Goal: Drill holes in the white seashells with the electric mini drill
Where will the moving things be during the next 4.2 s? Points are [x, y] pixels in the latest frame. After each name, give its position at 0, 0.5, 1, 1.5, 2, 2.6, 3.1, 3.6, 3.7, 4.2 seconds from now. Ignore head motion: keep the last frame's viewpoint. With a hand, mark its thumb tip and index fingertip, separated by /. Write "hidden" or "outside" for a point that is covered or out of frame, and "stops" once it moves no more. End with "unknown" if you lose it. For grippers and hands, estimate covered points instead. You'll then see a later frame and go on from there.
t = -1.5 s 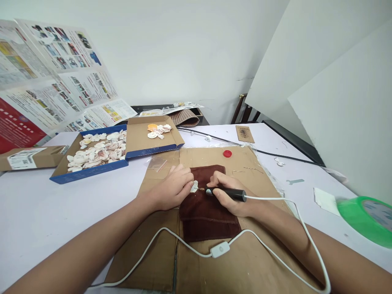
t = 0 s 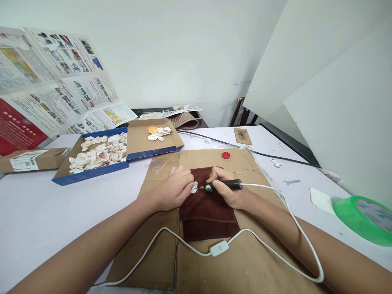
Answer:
black electric mini drill: [224, 185] [218, 216] [224, 195] [220, 191] [219, 187] [234, 187] [241, 171] [241, 168] [242, 168] [241, 165]
white seashell: [194, 188] [195, 188] [194, 188] [194, 188] [194, 187] [196, 185] [192, 178] [192, 179] [192, 176] [186, 156]
folded brown cloth: [208, 206] [208, 206] [208, 206] [208, 206] [208, 206] [208, 206] [207, 203] [208, 204] [207, 203] [197, 185]
left hand: [194, 182]/[189, 192] [194, 182]/[187, 191] [194, 182]/[186, 191] [194, 183]/[187, 192] [193, 183]/[187, 192] [192, 180]/[186, 189] [187, 173]/[187, 180] [189, 173]/[184, 182] [190, 170]/[184, 180] [185, 152]/[179, 160]
right hand: [210, 180]/[213, 185] [206, 208]/[213, 213] [207, 188]/[214, 191] [205, 189]/[210, 192] [203, 186]/[209, 189] [219, 178]/[219, 186] [236, 158]/[230, 168] [237, 155]/[230, 165] [238, 155]/[231, 164] [239, 152]/[232, 161]

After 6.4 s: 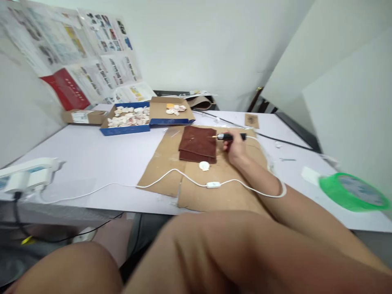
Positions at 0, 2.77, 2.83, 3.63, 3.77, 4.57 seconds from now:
folded brown cloth: [198, 144] [198, 144] [198, 144] [198, 144] [198, 144] [173, 147]

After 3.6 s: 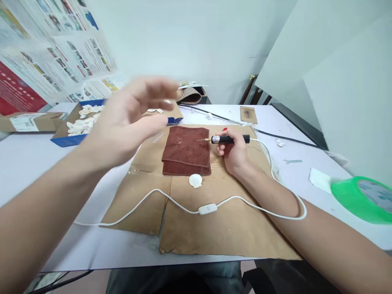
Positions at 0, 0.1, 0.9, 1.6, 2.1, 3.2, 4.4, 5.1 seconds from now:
black electric mini drill: [230, 140] [232, 139] [230, 140] [225, 137] [234, 142] [224, 149] [218, 146] [217, 146]
white seashell: [195, 180] [195, 180] [195, 180] [198, 178] [198, 156] [197, 160] [197, 160] [195, 158]
folded brown cloth: [187, 150] [187, 150] [155, 155] [155, 152] stops
left hand: [158, 125]/[155, 135] [172, 133]/[161, 145] [141, 150]/[131, 153] [193, 178]/[189, 175] [193, 161]/[197, 157] [193, 167]/[193, 162] [200, 168]/[198, 155] [195, 163]/[193, 159]
right hand: [226, 126]/[221, 138] [229, 124]/[222, 137] [228, 122]/[221, 137] [216, 128]/[212, 129] [215, 142]/[217, 145] [205, 151]/[208, 155] [203, 144]/[215, 150] [202, 144]/[214, 150]

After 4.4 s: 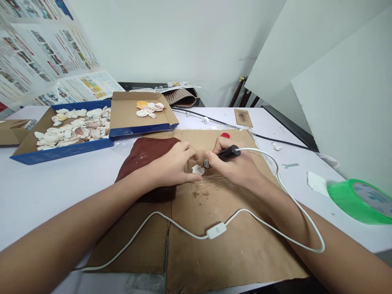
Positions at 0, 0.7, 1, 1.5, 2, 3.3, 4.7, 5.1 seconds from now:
black electric mini drill: [223, 156] [222, 156] [222, 157] [226, 157] [227, 165] [228, 169] [229, 168] [231, 166]
left hand: [201, 178]/[197, 163] [196, 172]/[192, 168] [192, 167]/[192, 168] [196, 161]/[192, 167] [196, 161]/[197, 165] [196, 165]/[189, 170] [198, 166]/[182, 173] [195, 168]/[180, 173]
right hand: [205, 153]/[219, 160] [204, 153]/[218, 160] [205, 155]/[219, 161] [207, 152]/[217, 160] [209, 161]/[221, 167] [212, 164]/[227, 172] [209, 165]/[222, 172] [210, 162]/[222, 170]

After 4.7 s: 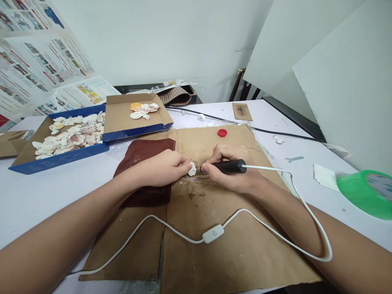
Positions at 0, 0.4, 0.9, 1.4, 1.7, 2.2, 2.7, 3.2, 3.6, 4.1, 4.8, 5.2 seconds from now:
black electric mini drill: [224, 167] [225, 165] [221, 173] [220, 153] [223, 160] [218, 175] [217, 151] [220, 162] [230, 159] [224, 155] stops
white seashell: [192, 169] [192, 169] [190, 168] [189, 169] [189, 169] [190, 168] [190, 168] [191, 168] [194, 164] [185, 159] stops
left hand: [193, 166]/[177, 174] [191, 169]/[175, 174] [191, 165]/[176, 179] [189, 166]/[177, 180] [189, 166]/[177, 180] [192, 166]/[177, 180] [192, 166]/[178, 179] [191, 166]/[177, 179] [193, 161]/[175, 169] [184, 156]/[170, 163] stops
right hand: [202, 164]/[217, 171] [202, 162]/[216, 169] [199, 167]/[211, 175] [203, 147]/[212, 159] [207, 153]/[217, 164] [198, 167]/[214, 177] [199, 143]/[215, 157] [200, 154]/[214, 166] [214, 145]/[220, 162] [210, 145]/[214, 160] [209, 146]/[210, 159] [210, 147]/[210, 159]

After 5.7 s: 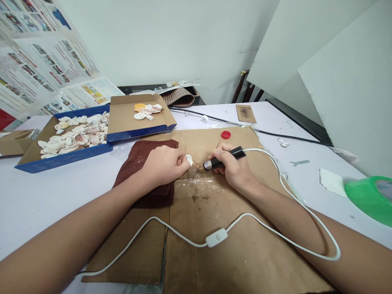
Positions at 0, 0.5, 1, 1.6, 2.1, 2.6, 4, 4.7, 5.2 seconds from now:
black electric mini drill: [224, 158] [226, 158] [226, 159] [226, 159] [225, 159] [225, 159] [226, 159] [239, 149] [236, 145]
left hand: [186, 160]/[174, 167] [186, 159]/[175, 166] [186, 159]/[175, 166] [186, 160]/[175, 166] [186, 159]/[175, 166] [186, 159]/[175, 167] [186, 160]/[174, 167] [184, 158]/[174, 163] [181, 183]/[189, 187]
right hand: [213, 150]/[215, 163] [213, 151]/[215, 163] [213, 151]/[215, 163] [213, 151]/[215, 163] [213, 151]/[216, 163] [213, 151]/[216, 163] [213, 151]/[216, 164] [231, 133]/[227, 146] [231, 128]/[226, 142]

